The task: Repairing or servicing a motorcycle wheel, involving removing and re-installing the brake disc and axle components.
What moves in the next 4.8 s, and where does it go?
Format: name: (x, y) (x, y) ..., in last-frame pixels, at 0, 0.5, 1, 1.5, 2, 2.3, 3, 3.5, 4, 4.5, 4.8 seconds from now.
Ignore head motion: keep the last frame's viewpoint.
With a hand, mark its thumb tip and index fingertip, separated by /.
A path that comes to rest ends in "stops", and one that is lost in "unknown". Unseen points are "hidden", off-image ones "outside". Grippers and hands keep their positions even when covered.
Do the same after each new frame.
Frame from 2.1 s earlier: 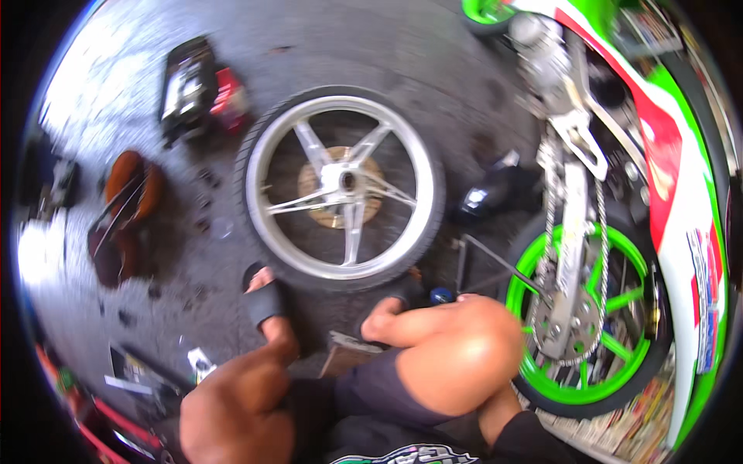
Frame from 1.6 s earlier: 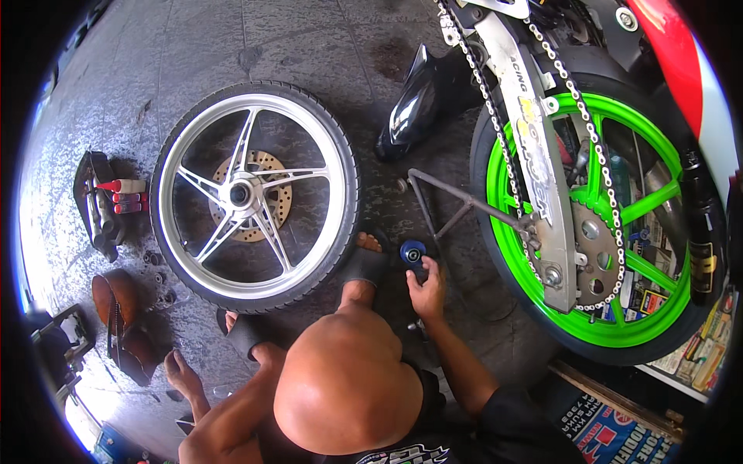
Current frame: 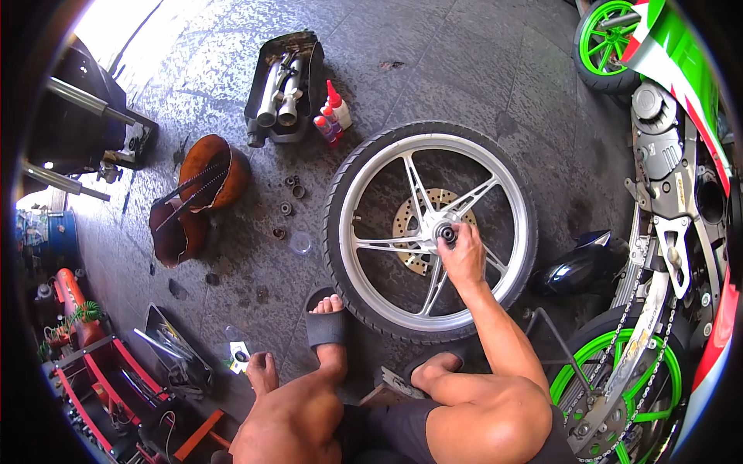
ball-peen hammer with black handle: hidden hidden hidden (499, 366) (477, 244) (467, 241) (461, 237) (459, 242) (511, 275) (512, 225) (534, 236)
metal T-handle socket wrench: hidden hidden (272, 391) (259, 397) (259, 406) (257, 409) (264, 374) (356, 265) (386, 220) (389, 219) (383, 226)
left hand: (267, 355)/(266, 354) (329, 428)/(350, 394) (268, 393)/(261, 391) (325, 409)/(325, 393) (333, 402)/(331, 391) (335, 403)/(334, 394) (268, 363)/(266, 357) (397, 257)/(393, 248) (443, 225)/(433, 219) (452, 228)/(430, 224) (443, 235)/(425, 231)
right hand: (442, 239)/(456, 226) (482, 364)/(484, 357) (474, 372)/(466, 371) (493, 371)/(493, 365) (468, 253)/(472, 248) (463, 251)/(467, 244) (458, 245)/(465, 242) (457, 251)/(464, 247) (510, 284)/(511, 279) (516, 247)/(516, 245) (540, 262)/(535, 254)

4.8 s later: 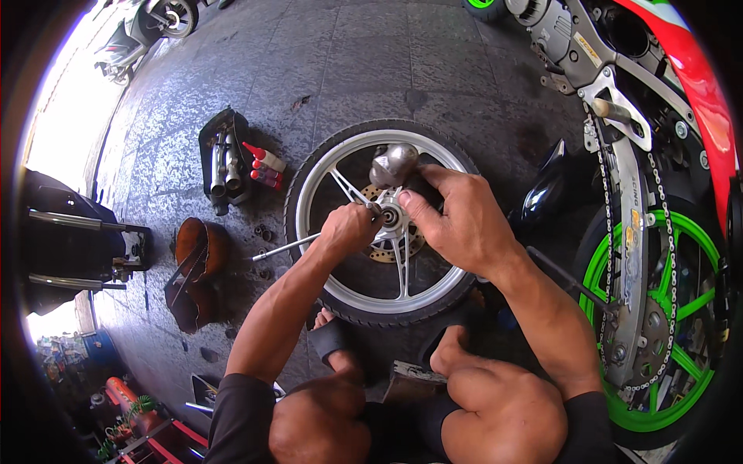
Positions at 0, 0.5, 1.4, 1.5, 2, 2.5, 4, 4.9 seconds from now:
ball-peen hammer with black handle: (409, 175) (393, 196) (409, 109) (405, 108) (396, 96) (414, 126) (403, 164) (400, 188)
left hand: (382, 219)/(369, 223) (386, 218)/(376, 216) (382, 214)/(370, 214) (382, 216)/(371, 215) (390, 219)/(384, 220) (382, 216)/(369, 218) (384, 215)/(372, 219) (390, 216)/(379, 220)
right hand: (409, 193)/(414, 191) (392, 206)/(403, 202) (420, 146)/(432, 151) (406, 154)/(417, 154) (403, 150)/(420, 151) (413, 158)/(426, 158) (401, 182)/(417, 182) (395, 200)/(410, 196)

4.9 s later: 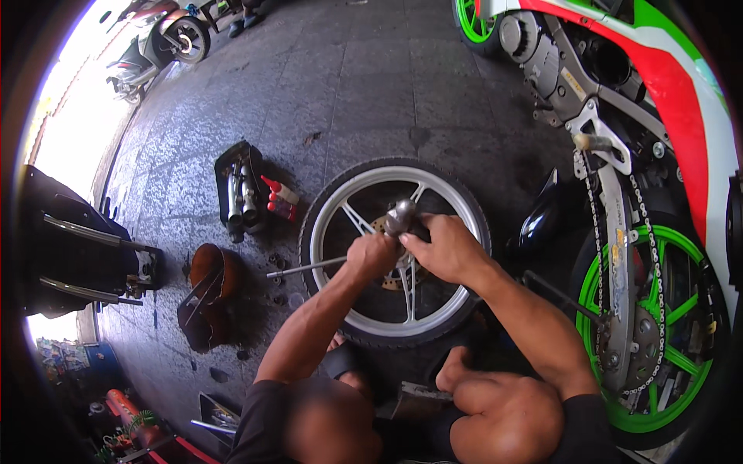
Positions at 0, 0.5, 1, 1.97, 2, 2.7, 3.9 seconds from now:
ball-peen hammer with black handle: (409, 223) (415, 222) (408, 228) (407, 210) (401, 222) (423, 206) hidden
metal T-handle socket wrench: (346, 259) (349, 255) (344, 259) (343, 259) (343, 258) (345, 266) (299, 395)
left hand: (397, 246)/(387, 250) (398, 239)/(391, 239) (399, 245)/(386, 248) (394, 247)/(382, 249) (396, 248)/(384, 249) (396, 248)/(385, 251) (356, 414)/(350, 404)
right hand: (404, 233)/(417, 229) (403, 229)/(415, 225) (405, 243)/(410, 232) (403, 234)/(408, 216) (399, 238)/(406, 225) (424, 223)/(429, 215) (494, 370)/(500, 360)

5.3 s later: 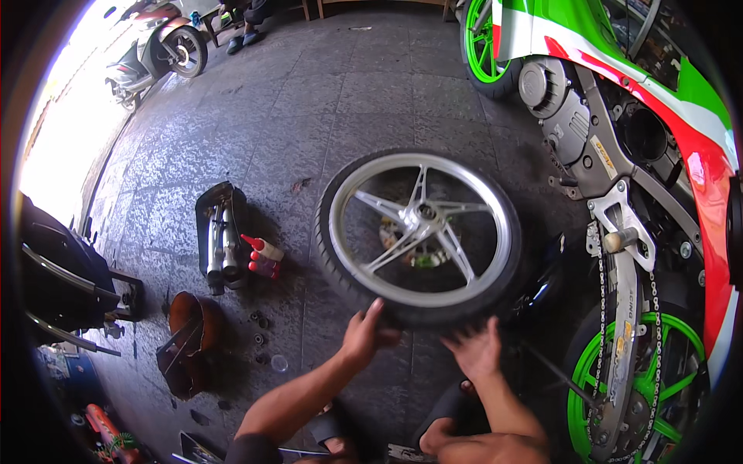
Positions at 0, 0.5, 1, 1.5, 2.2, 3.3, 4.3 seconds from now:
silver motorcycle wheel with tire: (418, 235) (446, 161) stops
small round wheel bearing: (426, 212) (459, 156) (459, 156) hidden hidden hidden hidden
ball-peen hammer with black handle: hidden hidden (475, 445) (469, 411) (452, 338) outside outside
metal T-handle socket wrench: (300, 452) (300, 452) (300, 452) (300, 452) (320, 452) outside (205, 426)
left hand: (378, 301)/(384, 311) (363, 359)/(359, 346) outside/(428, 454) outside outside outside outside
right hand: (496, 318)/(473, 312) (504, 233)/(497, 235) (475, 458)/(491, 454) (472, 383)/(488, 371) (429, 320)/(439, 313) (246, 435)/(235, 416) (177, 438)/(188, 442)

